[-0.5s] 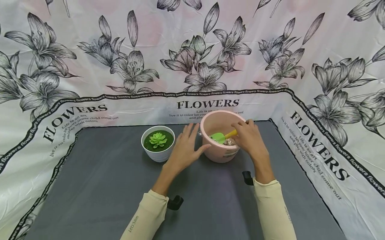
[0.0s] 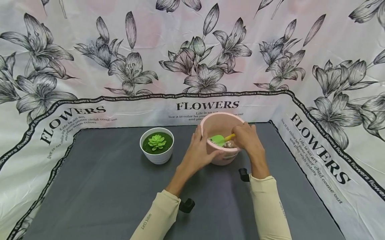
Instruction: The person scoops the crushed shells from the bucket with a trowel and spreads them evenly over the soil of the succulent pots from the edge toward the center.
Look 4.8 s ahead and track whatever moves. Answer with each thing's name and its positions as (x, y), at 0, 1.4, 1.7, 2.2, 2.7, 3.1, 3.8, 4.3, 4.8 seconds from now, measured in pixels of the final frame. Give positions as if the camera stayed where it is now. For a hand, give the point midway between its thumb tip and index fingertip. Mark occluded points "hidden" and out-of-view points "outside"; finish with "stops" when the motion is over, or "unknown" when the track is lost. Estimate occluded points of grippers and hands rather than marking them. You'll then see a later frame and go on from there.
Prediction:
green trowel with yellow handle: (226, 139) (238, 131) (239, 130) (232, 129) (216, 125) (204, 125) (188, 127) (181, 129) (171, 135)
left hand: (216, 139) (215, 138) (213, 138) (204, 135) (185, 131) (173, 130) (160, 132) (154, 135) (151, 142)
right hand: (235, 139) (252, 128) (254, 128) (250, 126) (234, 122) (222, 120) (204, 122) (195, 123) (184, 128)

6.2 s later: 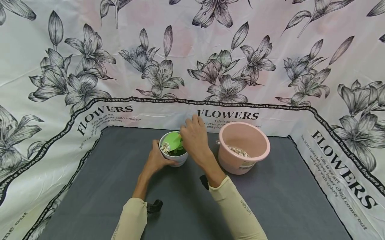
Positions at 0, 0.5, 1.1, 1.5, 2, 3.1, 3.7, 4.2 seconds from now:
green trowel with yellow handle: (176, 140) (177, 139) (177, 138) (180, 135) (197, 130) (258, 140) (254, 145) (248, 145)
left hand: (174, 151) (175, 152) (175, 154) (174, 153) (176, 143) (223, 141) (232, 142) (231, 142)
right hand: (189, 134) (190, 133) (194, 133) (197, 131) (214, 126) (274, 139) (268, 141) (259, 146)

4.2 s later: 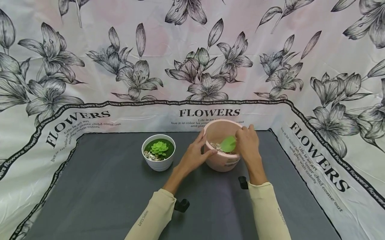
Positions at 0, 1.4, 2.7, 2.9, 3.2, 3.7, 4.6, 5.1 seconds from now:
green trowel with yellow handle: (231, 143) (232, 140) (241, 138) (239, 137) (235, 136) (230, 135) (216, 134) (207, 134)
left hand: (214, 141) (214, 141) (214, 141) (211, 140) (207, 139) (200, 137) (186, 135) (179, 135)
right hand: (241, 142) (246, 134) (258, 134) (258, 133) (254, 132) (248, 131) (233, 129) (223, 129)

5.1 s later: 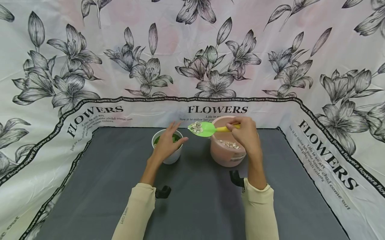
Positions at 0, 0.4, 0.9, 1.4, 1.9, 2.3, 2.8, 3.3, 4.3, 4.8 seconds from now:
green trowel with yellow handle: (214, 129) (207, 130) (196, 133) (185, 135) (173, 138) (168, 138) (166, 136) (165, 136) (165, 135) (173, 131)
left hand: (187, 130) (179, 129) (170, 133) (164, 139) (166, 144) (166, 144) stops
right hand: (230, 124) (222, 124) (210, 126) (199, 126) (183, 132) (180, 132) (179, 132) (178, 131) (178, 132) (184, 125)

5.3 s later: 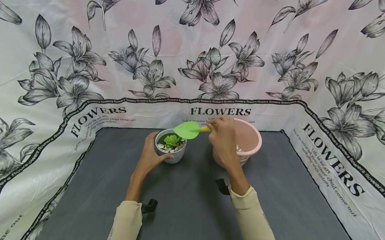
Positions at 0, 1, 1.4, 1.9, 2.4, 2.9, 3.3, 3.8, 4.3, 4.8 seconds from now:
green trowel with yellow handle: (197, 130) (241, 131) (244, 139) (242, 142) (237, 143) (236, 146) (236, 145) (240, 138) (244, 135) (239, 132)
left hand: (169, 143) (205, 139) (217, 139) (224, 138) (224, 139) (224, 139) (224, 139) (223, 139) (223, 139) (219, 138)
right hand: (211, 124) (258, 128) (254, 133) (252, 138) (250, 144) (244, 140) (247, 138) (256, 133) (261, 132) (257, 129)

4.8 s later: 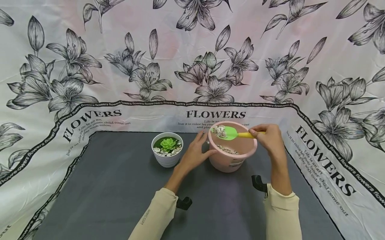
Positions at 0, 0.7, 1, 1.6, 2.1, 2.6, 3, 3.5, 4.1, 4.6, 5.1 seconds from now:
green trowel with yellow handle: (235, 134) (223, 132) (218, 130) (206, 130) (195, 132) (187, 134) (180, 138) (172, 140) (170, 139) (169, 137) (166, 137)
left hand: (215, 140) (199, 138) (194, 138) (181, 136) (172, 137) (164, 140) (162, 145) (165, 149) (165, 150) (164, 151) (164, 153)
right hand: (252, 131) (240, 127) (234, 126) (221, 124) (210, 125) (200, 127) (193, 130) (182, 133) (178, 133) stops

